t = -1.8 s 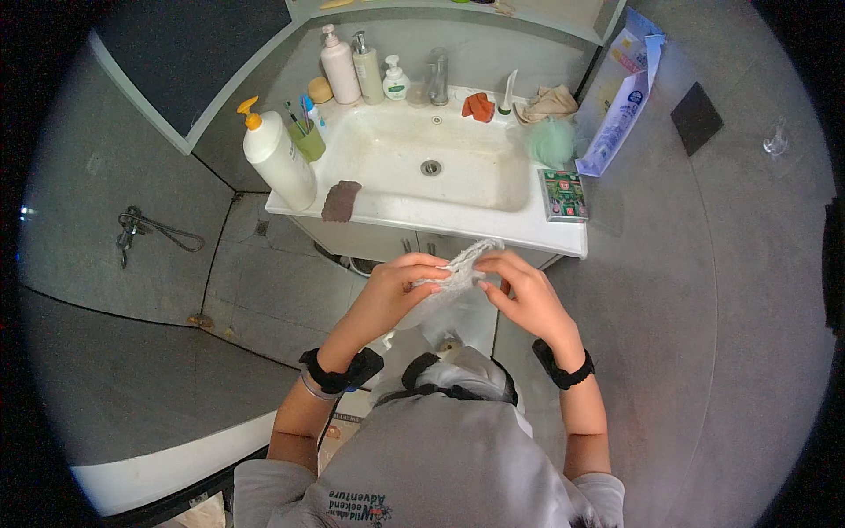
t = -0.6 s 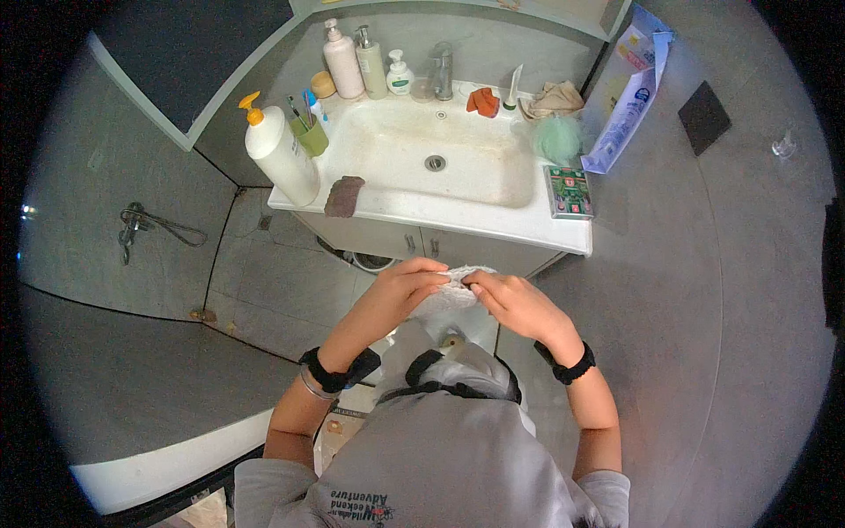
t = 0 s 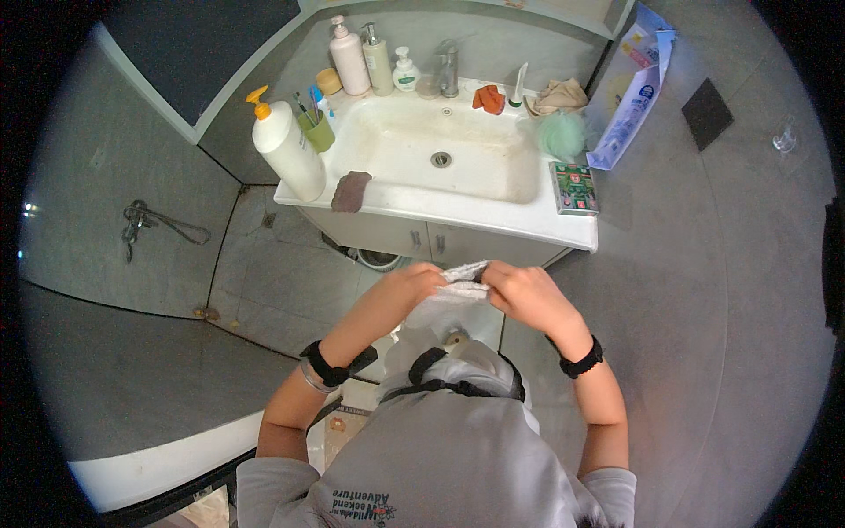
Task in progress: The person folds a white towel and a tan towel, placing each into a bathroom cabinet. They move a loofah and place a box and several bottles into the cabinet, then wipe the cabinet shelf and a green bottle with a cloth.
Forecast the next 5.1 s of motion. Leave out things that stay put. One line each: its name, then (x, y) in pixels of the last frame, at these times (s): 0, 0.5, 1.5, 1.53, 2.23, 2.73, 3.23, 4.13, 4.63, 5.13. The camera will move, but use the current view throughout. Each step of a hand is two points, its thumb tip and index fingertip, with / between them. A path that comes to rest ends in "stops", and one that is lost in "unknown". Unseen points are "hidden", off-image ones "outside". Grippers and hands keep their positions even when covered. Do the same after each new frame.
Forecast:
white ribbed towel: (462, 285) (455, 286) (453, 273) (454, 273) (464, 255) (465, 285) (475, 284) (481, 270) (480, 232) (498, 93)
left hand: (435, 295)/(442, 283) (420, 289)/(424, 282) (419, 261)/(419, 249) (420, 261)/(420, 249) (381, 187)/(429, 182) (440, 250)/(455, 245) (438, 253)/(456, 236) (459, 266)/(448, 232) (464, 247)/(459, 223) (474, 97)/(472, 86)
right hand: (497, 290)/(496, 284) (488, 299)/(489, 284) (497, 270)/(493, 242) (497, 270)/(495, 240) (487, 290)/(484, 255) (504, 261)/(499, 239) (525, 267)/(510, 271) (547, 241)/(518, 228) (510, 243)/(510, 222) (526, 113)/(531, 100)

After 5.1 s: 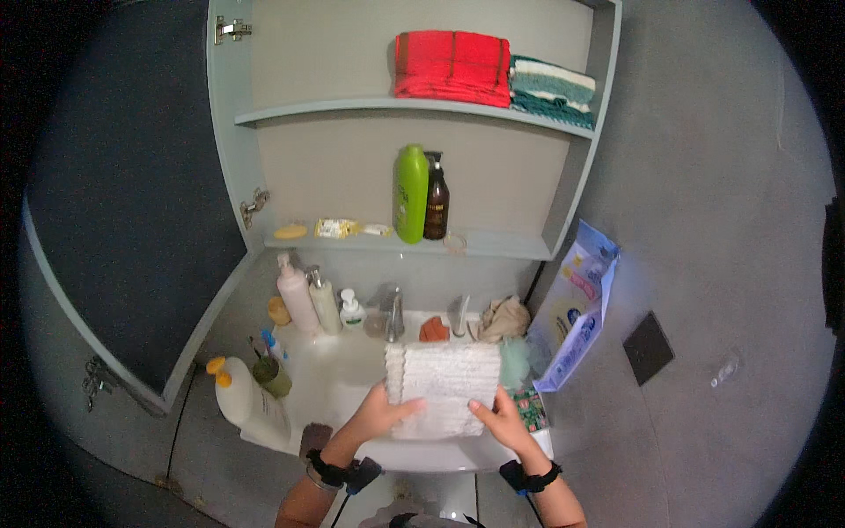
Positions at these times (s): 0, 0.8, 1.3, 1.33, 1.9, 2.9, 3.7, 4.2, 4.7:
white ribbed towel: (442, 385) (351, 70) (349, 70) (348, 71) (351, 69) (360, 71) (355, 74) (351, 75) hidden
left hand: (421, 401)/(418, 379) (338, 78)/(319, 65) (358, 94)/(358, 90) (356, 95)/(358, 91) (348, 99)/(354, 92) (345, 97)/(364, 85) (361, 132)/(365, 97) (357, 127)/(363, 88) (389, 265)/(395, 244)
right hand: (469, 403)/(472, 380) (379, 79)/(400, 68) (383, 85)/(383, 70) (379, 90)/(380, 78) (371, 105)/(372, 99) (468, 89)/(462, 77) (389, 107)/(377, 102) (396, 102)/(383, 87) (527, 353)/(515, 342)

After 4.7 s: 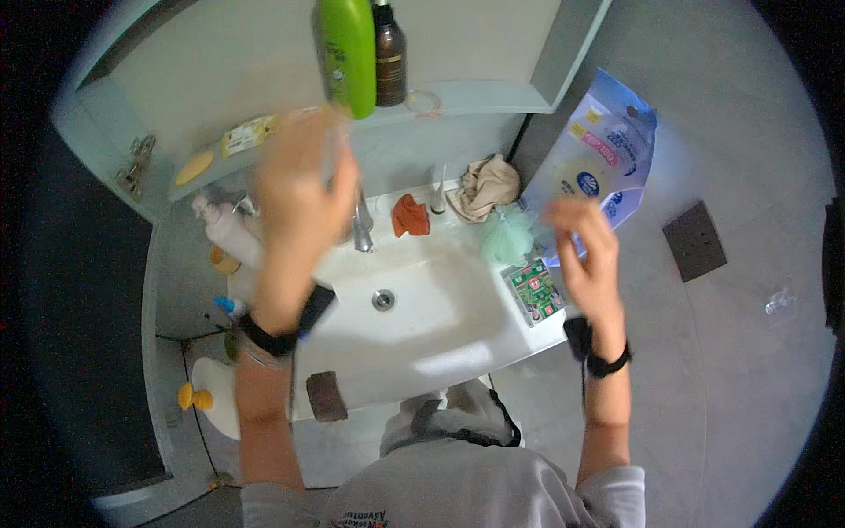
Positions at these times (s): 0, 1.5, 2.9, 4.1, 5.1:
mint green mesh loofah: (508, 236) (522, 238) (555, 245) (720, 347) (652, 353)
left hand: (343, 153)/(344, 118) (496, 262)/(491, 242) (502, 241)/(505, 242) (756, 271)/(737, 277) (507, 298)/(507, 301)
right hand: (566, 237)/(553, 226) (568, 327)/(563, 319) (584, 322)/(580, 314) (774, 305)/(773, 313) (636, 391)/(626, 372)

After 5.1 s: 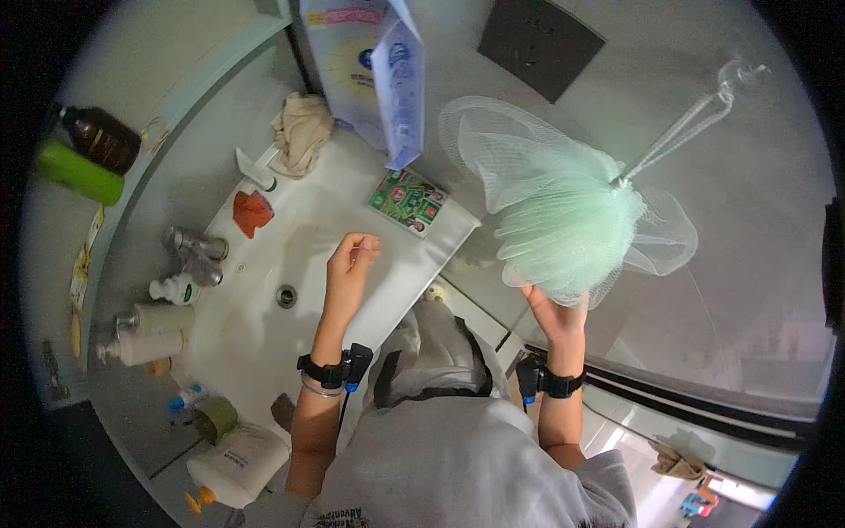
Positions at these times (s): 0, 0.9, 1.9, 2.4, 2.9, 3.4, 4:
tan towel: (300, 133) (304, 126) (281, 254) (312, 352) (390, 464) (422, 484) (480, 437)
left hand: (368, 240)/(375, 240) (316, 163)/(290, 155) (271, 293)/(254, 285) (293, 374)/(261, 364) (322, 462)/(304, 438) (320, 490)/(312, 458) (435, 398)/(422, 385)
right hand: (578, 265)/(555, 245) (544, 246)/(531, 234) (466, 259)/(458, 254) (425, 293)/(414, 291) (458, 378)/(454, 373) (493, 378)/(484, 367) (471, 406)/(460, 404)

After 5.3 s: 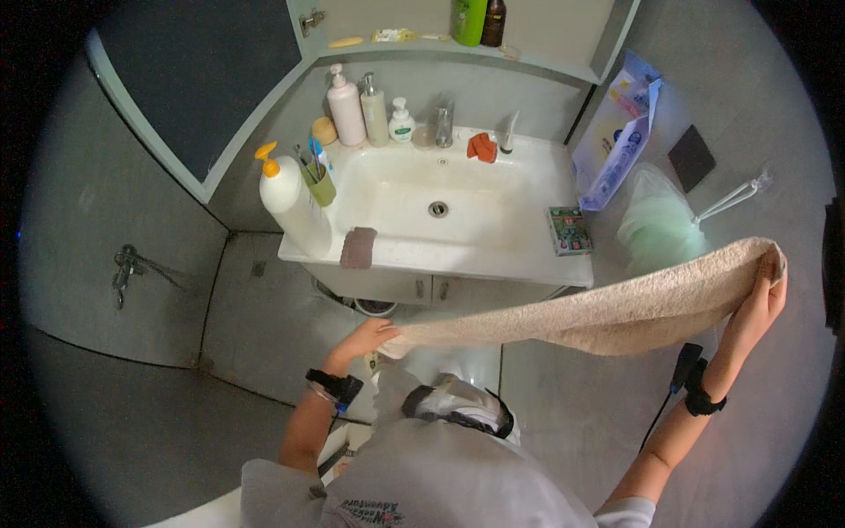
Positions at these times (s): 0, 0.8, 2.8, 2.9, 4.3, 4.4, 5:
tan towel: (607, 314) (457, 337) (466, 323) (466, 325) (500, 327) (500, 326) (490, 346)
left hand: (399, 331)/(394, 332) (438, 330)/(447, 332) (393, 305)/(414, 301) (393, 307)/(414, 302) (452, 313)/(463, 310) (469, 314)/(481, 308) (489, 342)/(496, 324)
right hand: (770, 263)/(764, 251) (481, 336)/(481, 320) (538, 340)/(540, 332) (541, 338)/(543, 330) (551, 322)/(555, 320) (528, 325)/(533, 319) (509, 337)/(503, 333)

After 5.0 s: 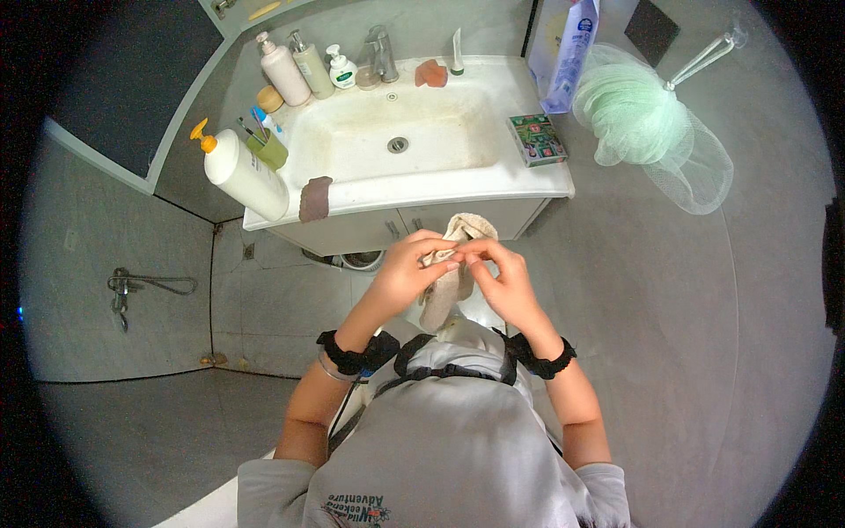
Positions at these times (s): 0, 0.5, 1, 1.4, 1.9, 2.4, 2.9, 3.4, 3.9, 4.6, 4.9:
tan towel: (452, 271) (454, 272) (458, 284) (458, 287) (456, 273) (454, 264) (453, 268) (448, 270) (449, 268) (455, 270) (469, 259)
left hand: (450, 267)/(456, 245) (439, 281)/(453, 266) (434, 293)/(451, 285) (453, 301)/(464, 291) (428, 289)/(439, 278) (420, 263)/(433, 256) (417, 262)/(432, 254) (406, 261)/(417, 253) (407, 257)/(415, 252) (441, 267)/(448, 227) (455, 258)/(454, 238)
right hand: (469, 257)/(463, 253) (496, 270)/(474, 266) (474, 273)/(485, 273) (466, 280)/(469, 273) (481, 268)/(483, 257) (506, 249)/(511, 240) (505, 265)/(501, 257) (502, 270)/(506, 261) (503, 272)/(501, 254) (495, 249)/(497, 224) (498, 275)/(504, 217)

